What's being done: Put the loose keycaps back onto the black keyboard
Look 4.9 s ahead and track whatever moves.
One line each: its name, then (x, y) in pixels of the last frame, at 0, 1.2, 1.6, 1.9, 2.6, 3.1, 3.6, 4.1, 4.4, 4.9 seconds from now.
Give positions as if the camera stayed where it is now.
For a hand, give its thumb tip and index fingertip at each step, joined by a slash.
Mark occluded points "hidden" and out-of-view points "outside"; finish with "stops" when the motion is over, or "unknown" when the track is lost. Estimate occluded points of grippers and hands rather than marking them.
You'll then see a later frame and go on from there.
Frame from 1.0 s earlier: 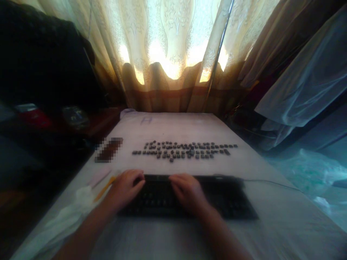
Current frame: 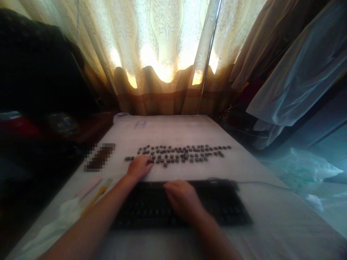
small black keycap: (152, 162) (153, 199) (152, 201) (152, 202) (155, 200) (150, 205) stops
left hand: (152, 164)/(151, 160) (149, 203)/(154, 200) (149, 204)/(153, 200) (148, 205)/(153, 201) (134, 192)/(136, 192) (138, 197)/(139, 195) (145, 204)/(146, 186) (144, 204)/(146, 187) stops
right hand: (169, 191)/(162, 189) (156, 203)/(153, 200) (157, 206)/(153, 202) (158, 207)/(154, 205) (161, 203)/(158, 200) (154, 207)/(152, 205) (155, 208)/(152, 206) stops

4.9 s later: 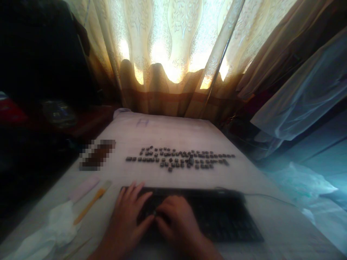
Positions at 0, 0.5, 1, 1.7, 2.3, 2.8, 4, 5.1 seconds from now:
left hand: (146, 212)/(150, 194) (146, 211)/(151, 195) (144, 212)/(149, 203) (140, 209)/(145, 204) (147, 212)/(149, 194) (146, 210)/(148, 189) (145, 211)/(148, 191) (131, 192)/(134, 185)

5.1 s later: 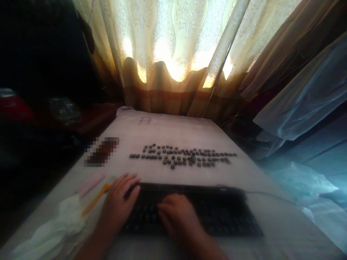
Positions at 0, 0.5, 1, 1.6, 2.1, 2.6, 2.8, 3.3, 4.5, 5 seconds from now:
small black keycap: (165, 162) (165, 162) (165, 162) (164, 162) (163, 187) (163, 201) (163, 200) (164, 202) (165, 209) (166, 208)
left hand: (136, 187)/(139, 180) (130, 182)/(133, 178) (131, 181)/(134, 180) (131, 181)/(135, 181) (148, 195)/(151, 187) (160, 206)/(160, 198) (160, 207)/(161, 198) (160, 207)/(163, 197) (153, 210)/(165, 212) (152, 209)/(164, 209)
right hand: (162, 212)/(158, 214) (175, 196)/(169, 195) (174, 166)/(171, 168) (166, 164)/(164, 163) (166, 189)/(163, 188) (164, 203)/(161, 200) (164, 204)/(159, 196) (167, 205)/(164, 202) (168, 213)/(165, 210) (168, 212)/(166, 209)

